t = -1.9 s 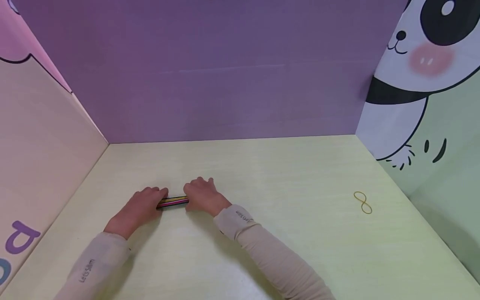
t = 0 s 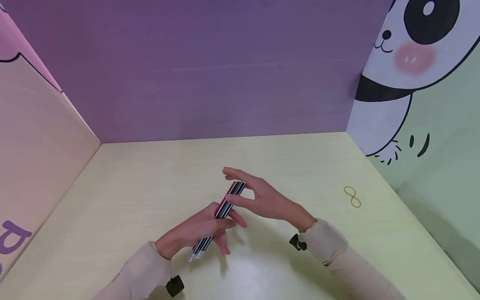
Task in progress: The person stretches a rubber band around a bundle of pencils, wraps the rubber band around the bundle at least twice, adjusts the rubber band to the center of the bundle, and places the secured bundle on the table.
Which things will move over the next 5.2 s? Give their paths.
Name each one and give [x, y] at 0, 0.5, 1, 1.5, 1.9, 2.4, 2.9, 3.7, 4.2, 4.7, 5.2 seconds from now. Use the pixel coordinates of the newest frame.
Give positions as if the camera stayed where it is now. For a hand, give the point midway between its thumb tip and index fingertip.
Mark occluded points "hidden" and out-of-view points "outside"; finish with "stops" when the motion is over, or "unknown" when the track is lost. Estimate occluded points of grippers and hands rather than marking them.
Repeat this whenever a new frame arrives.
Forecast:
bundle of striped pencils: [218, 220] [226, 224] [229, 229] [203, 226] [203, 220] [214, 216] [212, 214] [211, 215] [213, 217] [212, 216] [220, 214]
yellow rubber band: [353, 197] [353, 197] [353, 197] [353, 197] [351, 196] [349, 195] [345, 181] [318, 170] [301, 185] [286, 188] [250, 187]
left hand: [233, 221] [245, 226] [250, 228] [222, 218] [222, 211] [232, 209] [231, 207] [231, 209] [231, 210] [232, 211] [240, 213]
right hand: [219, 183] [219, 183] [236, 194] [292, 165] [326, 177] [341, 193] [331, 176] [304, 170] [285, 185] [270, 190] [240, 188]

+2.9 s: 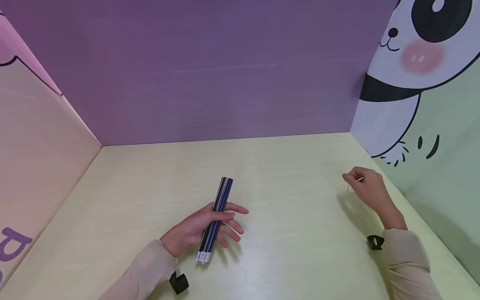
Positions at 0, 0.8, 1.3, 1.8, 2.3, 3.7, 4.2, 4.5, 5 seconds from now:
bundle of striped pencils: [215, 220] [214, 221] [216, 223] [215, 222] [224, 220] [213, 206] [214, 205] [214, 206] [219, 216]
yellow rubber band: [352, 185] [324, 174] [306, 189] [291, 193] [254, 193] [237, 182] [240, 180] [241, 192] [250, 208]
left hand: [234, 212] [234, 214] [235, 216] [235, 216] [244, 219] [234, 204] [235, 203] [234, 206] [231, 216]
right hand: [336, 179] [309, 173] [289, 189] [275, 194] [244, 194] [247, 185] [247, 187] [248, 203] [245, 215]

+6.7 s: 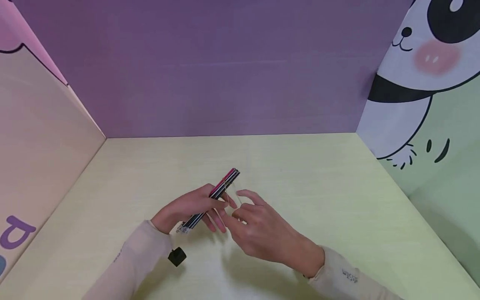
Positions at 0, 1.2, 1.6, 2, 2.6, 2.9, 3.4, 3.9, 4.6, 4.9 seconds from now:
bundle of striped pencils: [209, 201] [216, 203] [220, 205] [225, 211] [229, 220] [230, 220] [219, 207] [232, 224] [240, 214] [248, 219]
yellow rubber band: [233, 192] [249, 187] [246, 191] [255, 203] [255, 211] [247, 214] [237, 198] [255, 211] [264, 212] [259, 218]
left hand: [226, 206] [237, 207] [241, 209] [242, 218] [229, 226] [223, 226] [216, 214] [244, 230] [213, 189] [219, 194]
right hand: [224, 219] [246, 184] [246, 200] [250, 207] [248, 216] [248, 218] [242, 215] [248, 207] [257, 206] [251, 211]

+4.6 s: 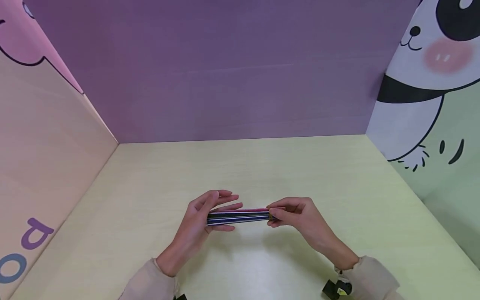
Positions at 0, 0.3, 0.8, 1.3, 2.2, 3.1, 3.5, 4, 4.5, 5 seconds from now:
bundle of striped pencils: [246, 217] [254, 222] [246, 214] [254, 221] [254, 219] [253, 225] [253, 228] [258, 214] [262, 199] [259, 196]
yellow rubber band: [270, 215] [265, 221] [266, 211] [266, 221] [265, 217] [265, 225] [262, 228] [271, 214] [273, 198] [269, 197]
left hand: [219, 192] [225, 196] [217, 190] [225, 198] [226, 200] [230, 203] [231, 203] [233, 214] [233, 201] [231, 198]
right hand: [263, 209] [257, 214] [265, 209] [259, 217] [265, 215] [258, 226] [252, 228] [266, 215] [271, 199] [266, 198]

